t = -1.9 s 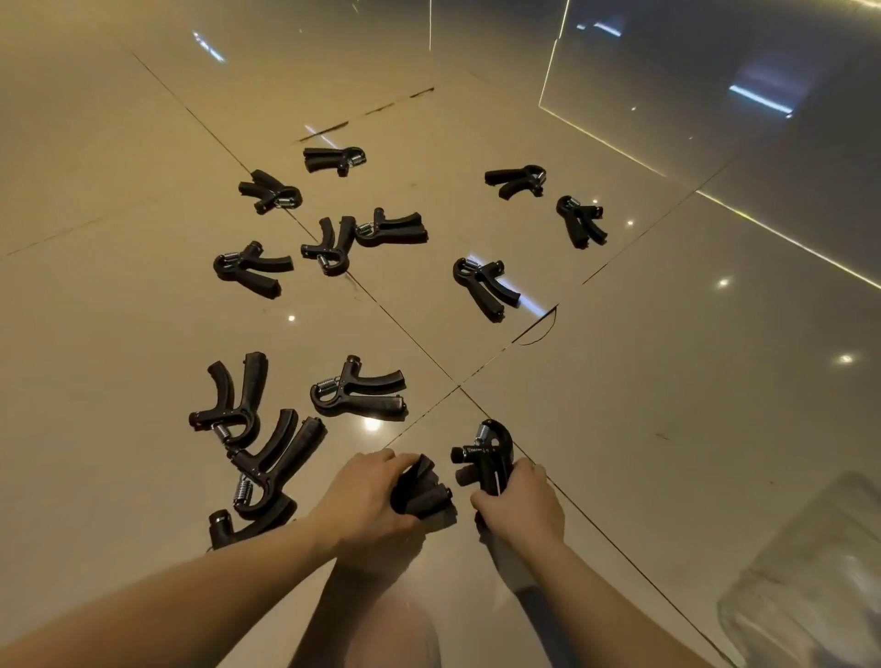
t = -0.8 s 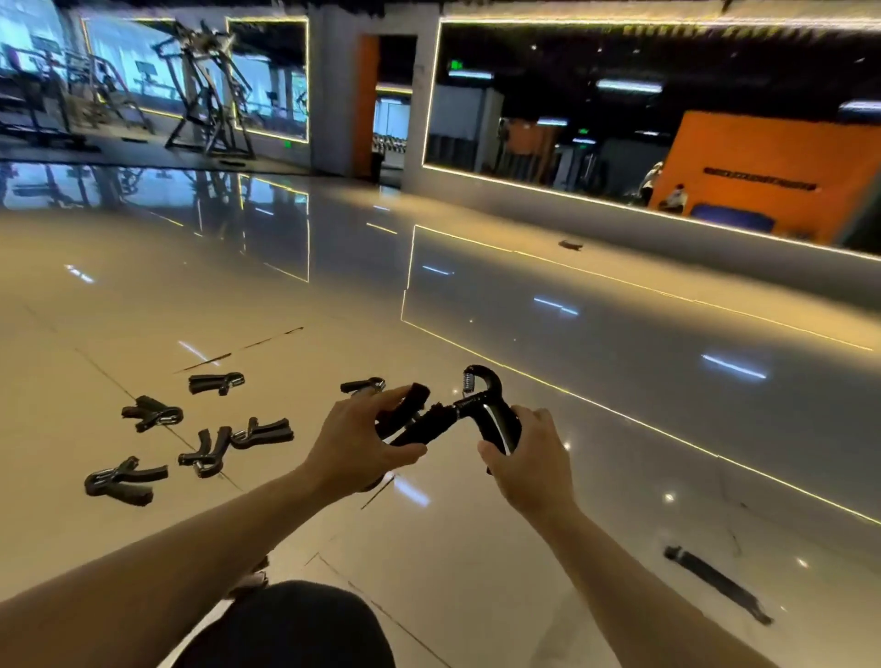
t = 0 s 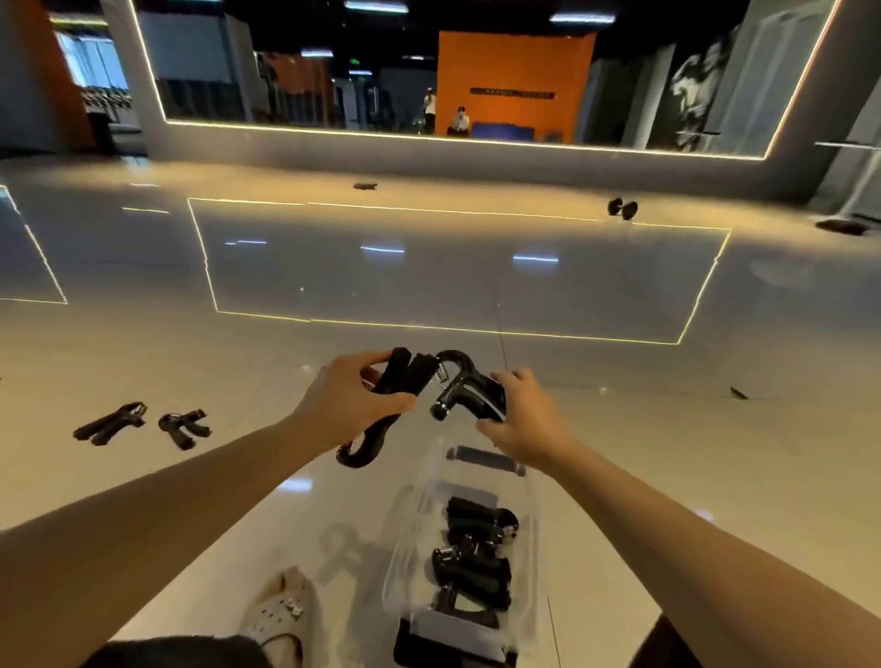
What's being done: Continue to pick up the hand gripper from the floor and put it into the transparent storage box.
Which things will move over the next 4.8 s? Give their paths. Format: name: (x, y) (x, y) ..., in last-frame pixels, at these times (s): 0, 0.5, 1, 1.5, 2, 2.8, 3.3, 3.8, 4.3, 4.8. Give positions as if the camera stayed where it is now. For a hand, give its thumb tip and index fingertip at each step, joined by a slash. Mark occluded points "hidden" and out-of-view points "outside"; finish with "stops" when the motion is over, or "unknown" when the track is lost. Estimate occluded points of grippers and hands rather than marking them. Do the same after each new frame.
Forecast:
black hand gripper: (468, 390) (482, 429) (489, 469) (463, 547) (471, 513) (467, 524) (445, 589) (447, 610) (450, 618) (454, 622)
black hand gripper: (385, 405) (390, 418) (414, 447) (422, 463) (419, 460) (420, 464) (416, 472) (420, 489) stops
left hand: (414, 397)/(402, 352) (413, 414)/(406, 384) (436, 444)/(433, 424) (444, 462)/(443, 444) (440, 457)/(441, 439) (439, 460)/(441, 444) (437, 468)/(439, 453) (441, 490)/(448, 468) stops
right hand: (475, 420)/(486, 376) (484, 459)/(499, 431) (483, 498)/(499, 481) (456, 575)/(476, 538) (465, 517)/(468, 523) (455, 524)/(474, 501) (436, 608)/(441, 563) (435, 613)/(441, 581) (445, 590)/(452, 560) (461, 593)/(452, 567)

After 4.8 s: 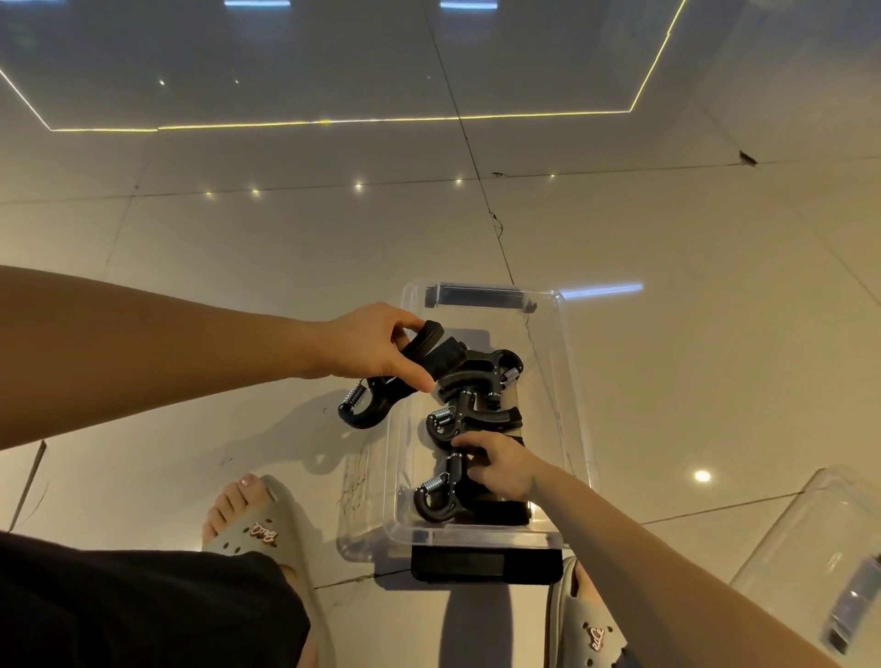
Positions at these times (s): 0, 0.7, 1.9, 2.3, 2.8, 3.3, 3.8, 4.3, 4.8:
black hand gripper: (401, 375) (442, 368) (472, 420) (470, 420) (467, 421) (466, 421) (463, 423) (470, 431) (470, 431)
left hand: (432, 377)/(433, 329) (482, 381)/(482, 331) (440, 369)/(445, 352) (425, 360)/(409, 294) (418, 363)/(401, 295) (416, 364)/(402, 295) (399, 380)/(395, 319) (46, 374)/(55, 335) outside
right hand: (472, 469)/(452, 439) (499, 344)/(490, 355) (486, 401)/(487, 384) (497, 425)/(496, 412) (476, 440)/(487, 392) (476, 437)/(486, 400) (475, 437)/(478, 399) (266, 314)/(261, 310) outside

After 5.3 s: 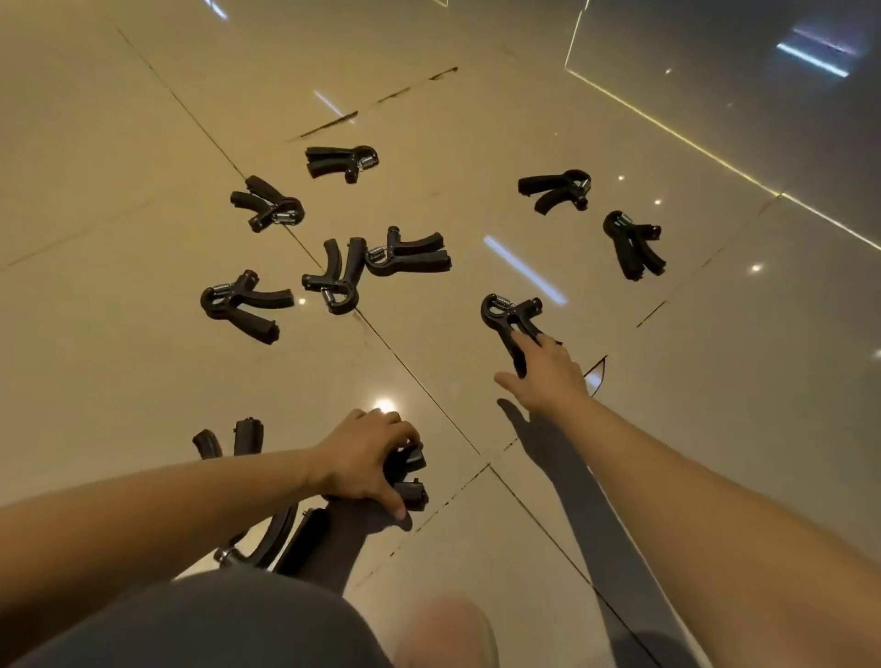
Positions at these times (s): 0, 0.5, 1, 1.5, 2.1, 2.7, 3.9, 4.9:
black hand gripper: (385, 478) (412, 429) (540, 374) outside hidden outside hidden outside
black hand gripper: (515, 326) (517, 333) (658, 324) outside outside outside hidden outside
left hand: (413, 514)/(418, 442) (437, 453)/(431, 395) (581, 397)/(566, 316) outside unknown
right hand: (496, 371)/(516, 331) (511, 371)/(533, 339) (656, 376)/(690, 337) outside outside outside unknown

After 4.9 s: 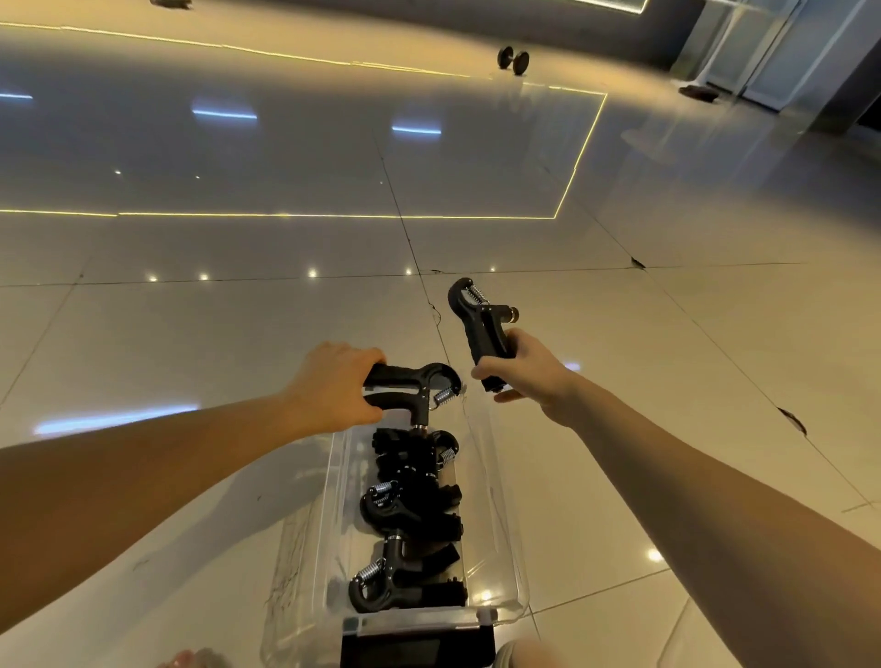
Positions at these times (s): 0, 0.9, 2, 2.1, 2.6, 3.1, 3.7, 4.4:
black hand gripper: (410, 390) (429, 442) (422, 440) (422, 440) (422, 440) hidden hidden hidden
black hand gripper: (485, 331) (495, 370) (449, 345) (436, 346) (435, 379) (439, 414) (430, 439) (430, 437)
left hand: (390, 408)/(387, 369) (401, 443)/(399, 425) (440, 344)/(440, 341) (427, 338)/(429, 336) (440, 398)/(433, 362) (429, 432)/(426, 395) (418, 453)/(415, 423) (425, 442)/(412, 422)
right hand: (471, 376)/(485, 346) (477, 407)/(493, 386) (449, 364)/(465, 354) (478, 340)/(476, 348) (477, 367)/(475, 377) (483, 393)/(490, 375) (482, 401)/(490, 371) (482, 401)/(492, 373)

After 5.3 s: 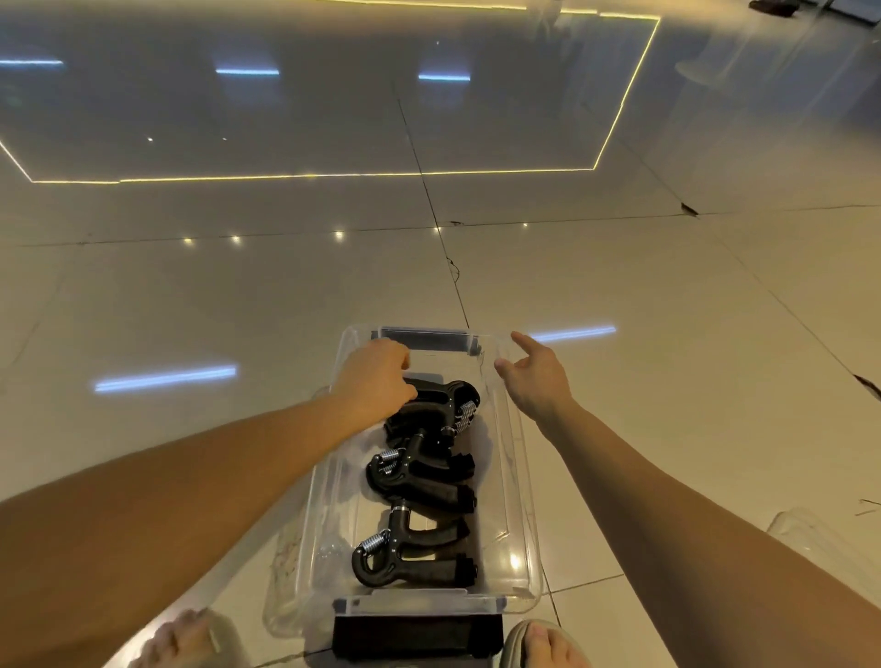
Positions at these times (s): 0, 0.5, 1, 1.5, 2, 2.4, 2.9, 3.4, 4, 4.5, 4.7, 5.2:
black hand gripper: hidden hidden hidden hidden outside outside outside hidden hidden (72, 290) (169, 333) (308, 402)
black hand gripper: hidden hidden hidden hidden outside outside outside hidden hidden (279, 281) (318, 335) (411, 430)
left hand: (413, 389)/(408, 371) outside unknown
right hand: (498, 356)/(514, 330) (171, 278)/(190, 257) unknown

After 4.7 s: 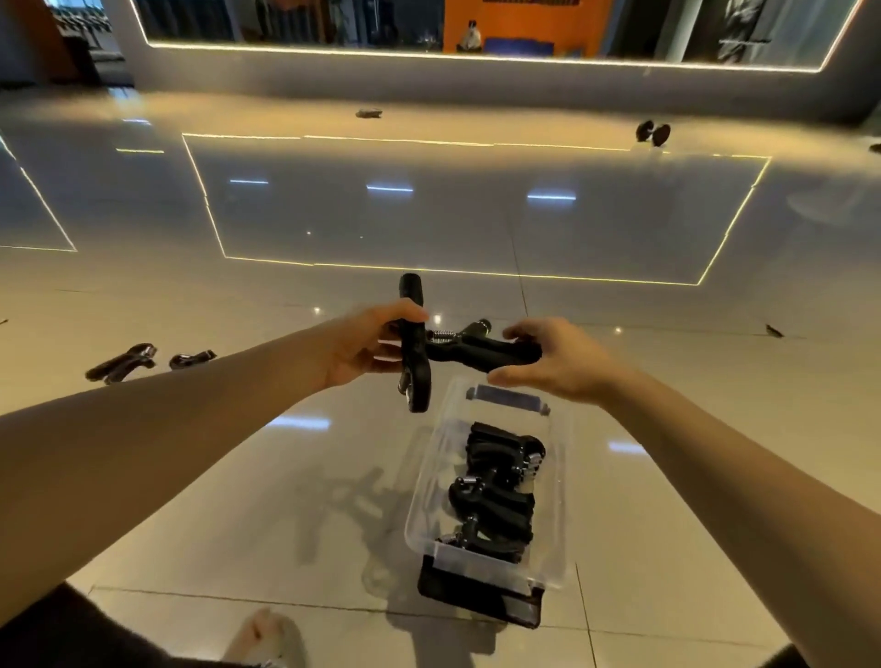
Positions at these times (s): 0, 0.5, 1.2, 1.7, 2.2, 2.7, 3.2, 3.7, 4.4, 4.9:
black hand gripper: (413, 344) (446, 400) (442, 377) (444, 381) (442, 377) (452, 381) (464, 384) (478, 390) (486, 468) (498, 434)
black hand gripper: (478, 348) (499, 423) (480, 481) (484, 478) (484, 479) (482, 471) stops
left hand: (428, 320)/(423, 327) (465, 383)/(459, 383) (447, 360)/(444, 367) (446, 361)/(444, 370) (444, 357)/(443, 368) (455, 360)/(453, 371) (468, 369)/(467, 371) (467, 379)/(468, 376) (454, 490)/(467, 437) (471, 464)/(471, 408)
right hand: (493, 377)/(502, 332) (520, 456)/(517, 419) (501, 521)/(496, 477) (502, 513)/(502, 472) (502, 515)/(504, 472) (497, 434)/(500, 434) (468, 402)/(470, 381) (487, 416)/(484, 388) (506, 467)/(505, 461) (525, 436)/(521, 439)

